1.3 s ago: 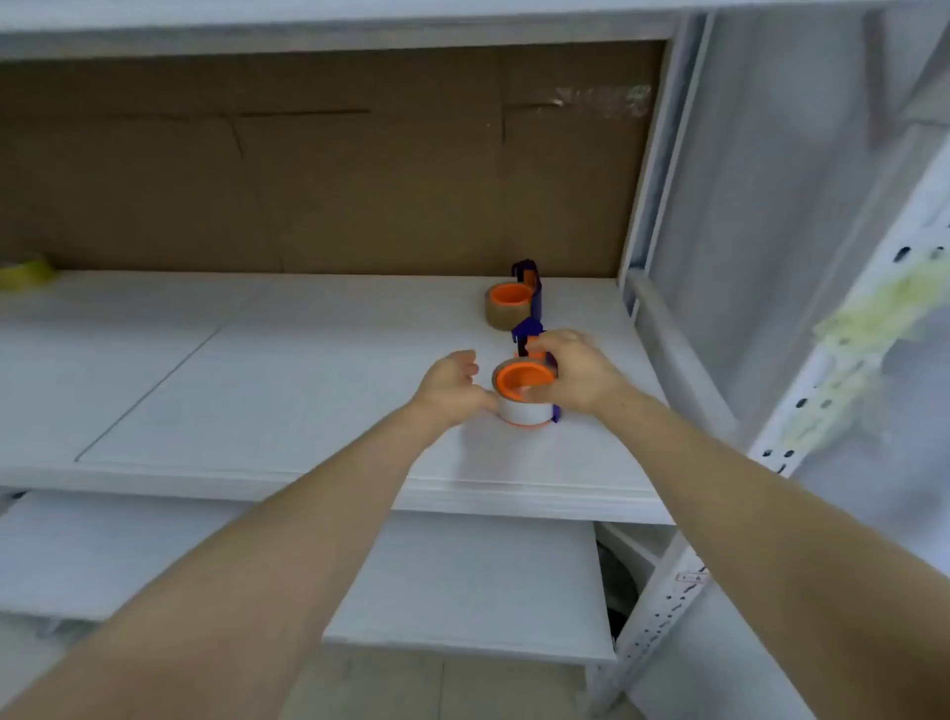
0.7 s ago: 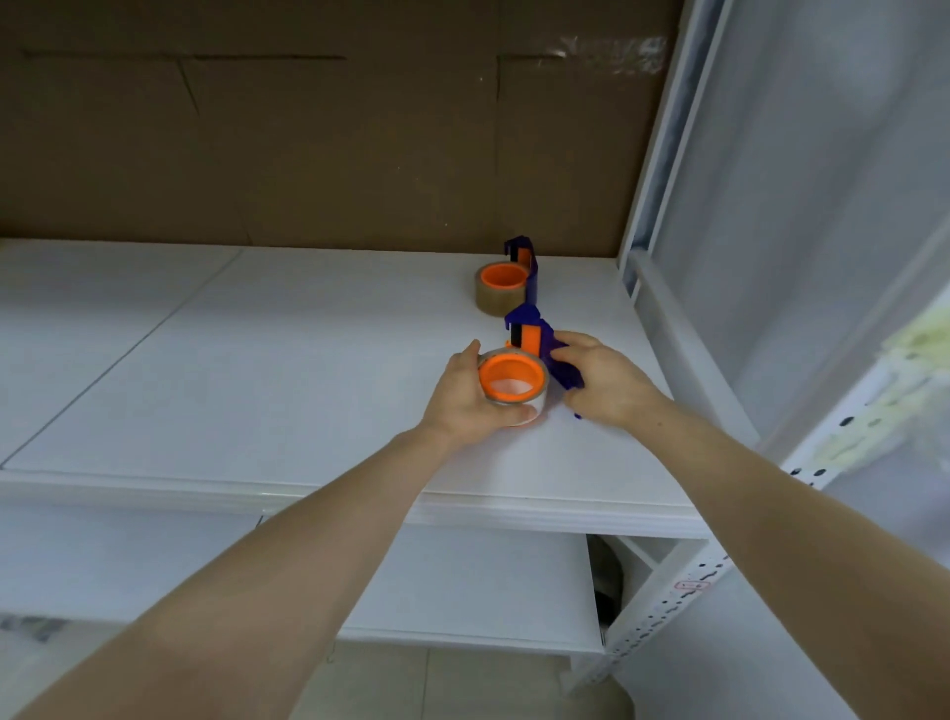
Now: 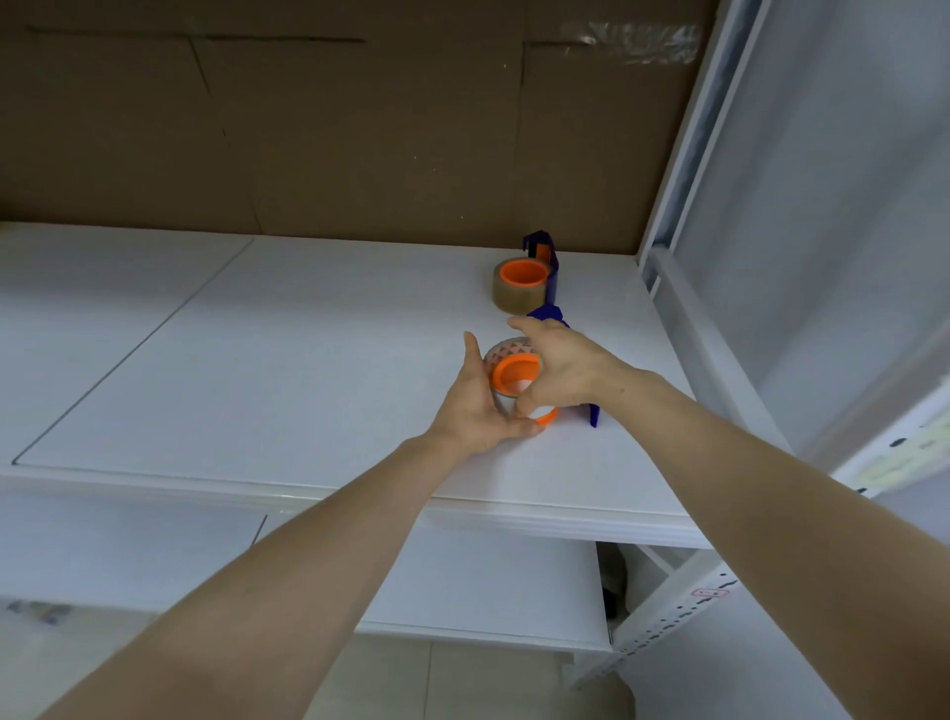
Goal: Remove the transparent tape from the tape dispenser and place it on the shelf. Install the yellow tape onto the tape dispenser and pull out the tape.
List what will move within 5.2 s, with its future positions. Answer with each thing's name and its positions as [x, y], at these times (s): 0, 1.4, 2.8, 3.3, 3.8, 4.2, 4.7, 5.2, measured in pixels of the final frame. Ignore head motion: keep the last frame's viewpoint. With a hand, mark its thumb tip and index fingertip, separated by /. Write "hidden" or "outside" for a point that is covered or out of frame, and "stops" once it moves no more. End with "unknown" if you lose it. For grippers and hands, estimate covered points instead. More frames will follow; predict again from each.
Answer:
transparent tape roll: [517, 376] outside outside outside stops
left hand: [543, 422]/[472, 330] outside outside outside outside outside outside outside
right hand: [518, 411]/[508, 315] outside outside outside outside outside outside outside

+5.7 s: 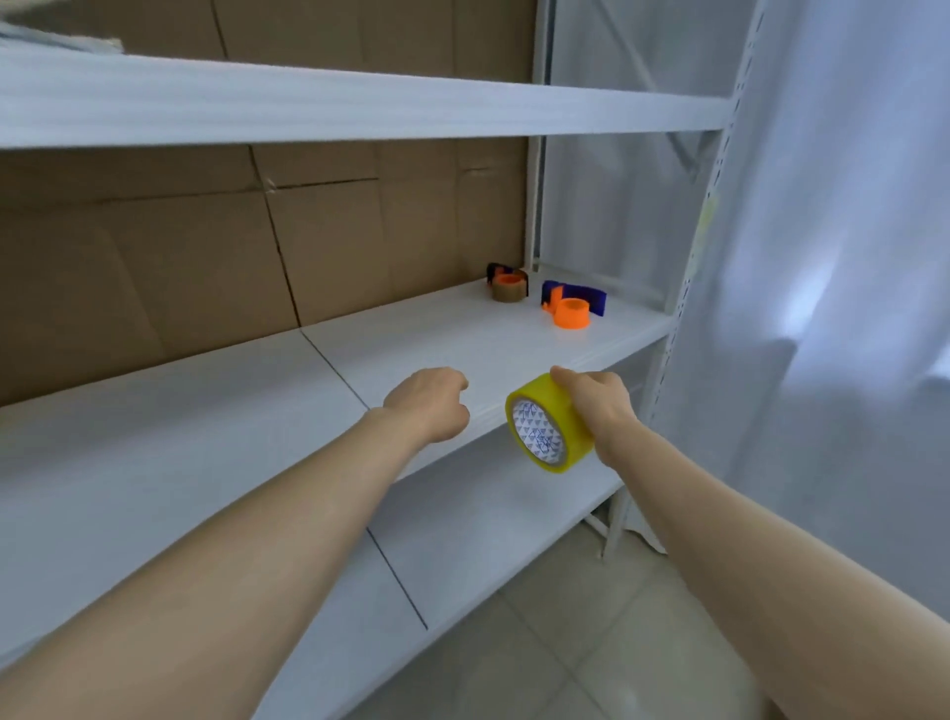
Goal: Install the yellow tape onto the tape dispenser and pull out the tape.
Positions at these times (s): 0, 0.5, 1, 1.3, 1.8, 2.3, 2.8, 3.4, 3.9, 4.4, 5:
yellow tape roll with white patterned core: [549, 423] [641, 382] [620, 306] [610, 288] [579, 266] [573, 289] [573, 309] [577, 308] [585, 295] stops
left hand: [449, 402]/[460, 373] [553, 359]/[557, 342] [557, 300]/[559, 301] [554, 297]/[554, 298] [539, 305]/[532, 304] [544, 301]/[555, 313] [566, 307]/[561, 321] [554, 295]/[562, 314] [595, 282]/[584, 288] [589, 287]/[579, 295] [587, 294]/[584, 292]
right hand: [554, 364]/[561, 382] [654, 334]/[661, 351] [627, 262]/[639, 276] [617, 251]/[626, 262] [590, 269]/[573, 261] [587, 290]/[562, 278] [593, 313]/[569, 306] [587, 318]/[578, 309] [598, 291]/[590, 306] [597, 295]/[592, 294] [595, 289]/[590, 285]

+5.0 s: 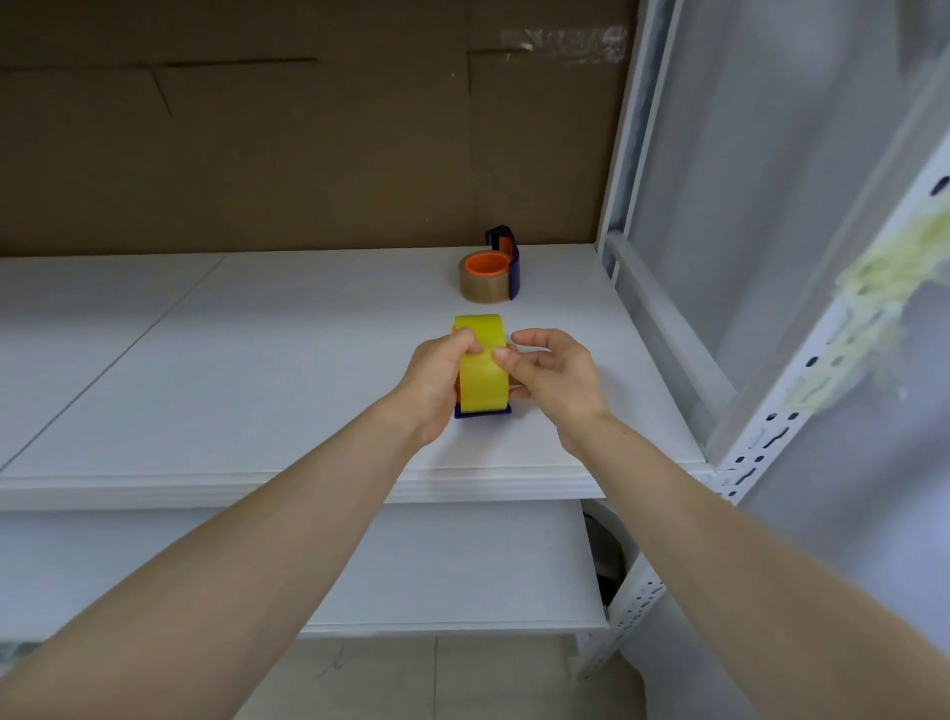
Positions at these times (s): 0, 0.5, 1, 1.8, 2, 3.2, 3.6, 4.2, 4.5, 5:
left hand: [479, 353]/[500, 343] [485, 365]/[507, 350] [490, 348]/[503, 346] [473, 350]/[494, 353] [476, 351]/[491, 351] [468, 384]/[494, 362] [471, 335]/[493, 339] [471, 331]/[489, 344] [458, 333]/[484, 334] [462, 323]/[484, 336]
right hand: [493, 349]/[511, 336] [491, 361]/[515, 339] [479, 397]/[509, 347] [472, 388]/[474, 353] [471, 376]/[468, 345] [467, 429]/[481, 321] [481, 389]/[491, 317] [486, 372]/[488, 373] [511, 396]/[497, 367] [479, 353]/[484, 350]

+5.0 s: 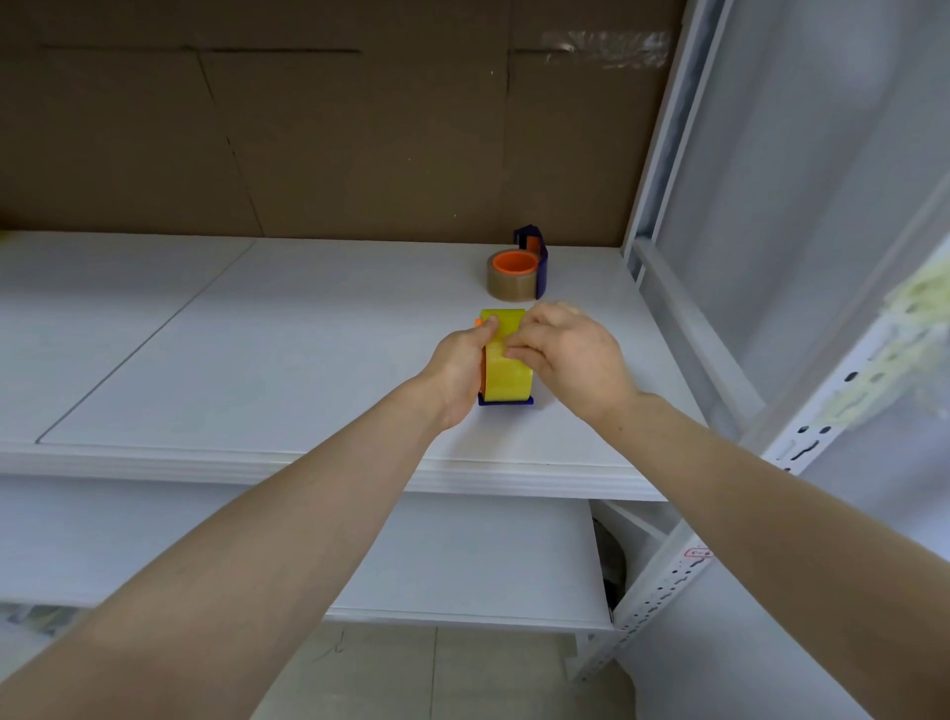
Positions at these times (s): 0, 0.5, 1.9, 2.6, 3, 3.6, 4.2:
blue and orange tape dispenser: [503, 373] [503, 373] [516, 377] [528, 361] [524, 342] [517, 352] [510, 335]
yellow tape roll with white patterned core: [508, 356] [506, 356] [498, 374] [496, 382] [492, 369] [484, 380] [493, 377]
left hand: [496, 318]/[517, 333] [496, 316]/[519, 329] [499, 325]/[515, 347] [512, 339]/[509, 362] [501, 324]/[498, 345] [496, 337]/[493, 359] [512, 369]/[516, 373]
right hand: [513, 349]/[517, 347] [532, 373]/[529, 353] [513, 296]/[513, 292] [520, 281]/[521, 294] [539, 274]/[544, 288] [525, 297]/[532, 297] [534, 283]/[537, 280]

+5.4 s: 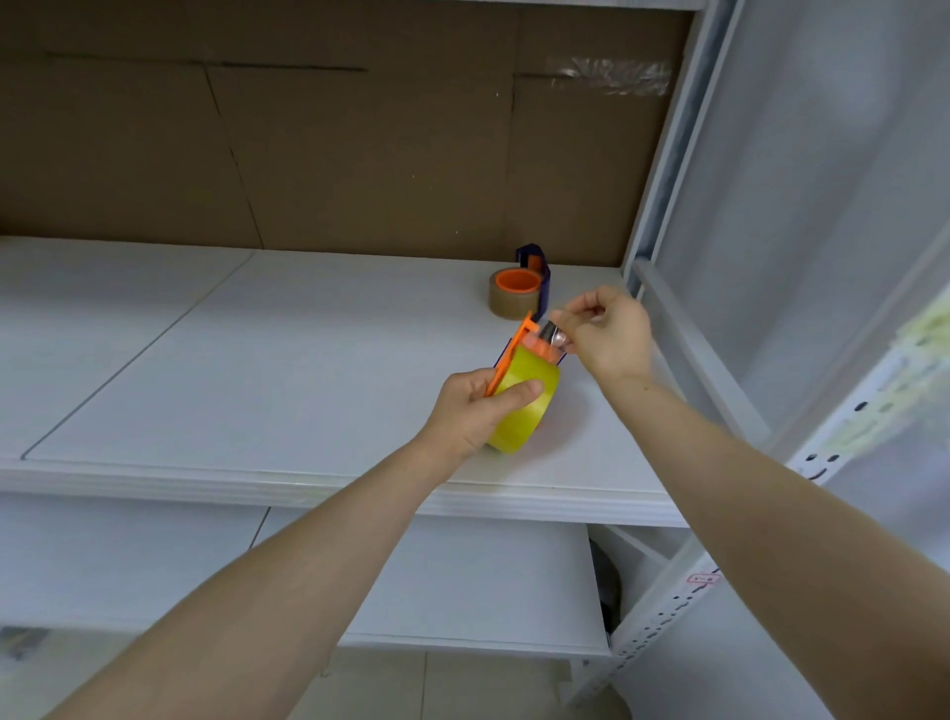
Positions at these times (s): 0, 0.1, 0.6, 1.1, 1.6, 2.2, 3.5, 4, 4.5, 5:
blue and orange tape dispenser: [528, 361] [531, 354] [531, 364] [532, 365] [532, 364] [537, 370] [526, 387] [530, 387] [520, 396] [522, 406]
yellow tape roll with white patterned core: [520, 399] [517, 398] [506, 404] [514, 403] [515, 405] [507, 402] [492, 407] [495, 409] [471, 418] [480, 422]
left hand: [537, 386]/[535, 395] [532, 381]/[530, 393] [526, 372]/[520, 401] [529, 380]/[525, 397] [536, 364]/[519, 406] [528, 355]/[494, 401] [521, 363]/[508, 384] [526, 379]/[509, 405] [520, 366]/[497, 342] [526, 367]/[506, 362]
right hand: [556, 310]/[569, 314] [555, 300]/[566, 302] [560, 303]/[577, 301] [542, 345]/[567, 320] [548, 336]/[574, 316] [552, 331]/[564, 309] [559, 367]/[571, 334] [552, 364]/[555, 353] [533, 371]/[548, 339] [537, 371]/[553, 350]

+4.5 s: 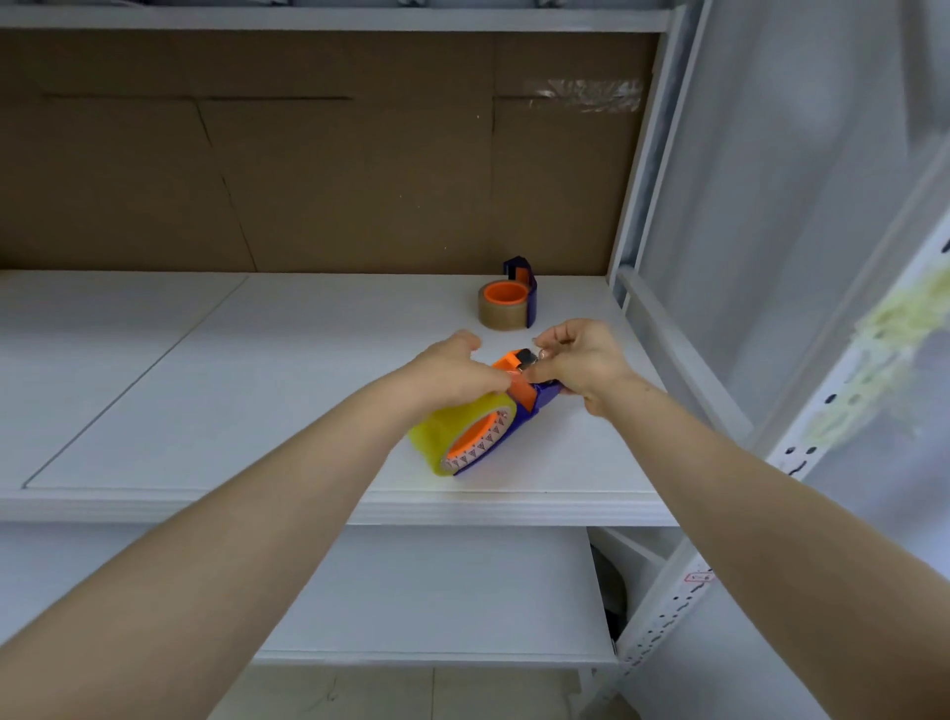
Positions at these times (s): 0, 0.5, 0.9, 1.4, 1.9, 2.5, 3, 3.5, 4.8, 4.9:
blue and orange tape dispenser: [509, 404] [513, 414] [519, 425] [525, 430] [518, 426] [505, 383] [504, 381] [494, 379] [484, 382] [482, 380]
left hand: [507, 375]/[486, 354] [514, 376]/[495, 372] [510, 387]/[501, 370] [509, 382]/[503, 367] [504, 417]/[498, 375] [480, 434]/[464, 362] [483, 446]/[452, 362] [483, 444]/[443, 373] [467, 453]/[429, 393] [467, 452]/[428, 393]
right hand: [521, 379]/[534, 348] [525, 379]/[540, 359] [532, 398]/[547, 381] [534, 391]/[553, 385] [545, 378]/[554, 388] [526, 309]/[532, 310] [531, 299]/[539, 303] [526, 284]/[539, 292] [496, 350]/[493, 351] [491, 353]/[480, 355]

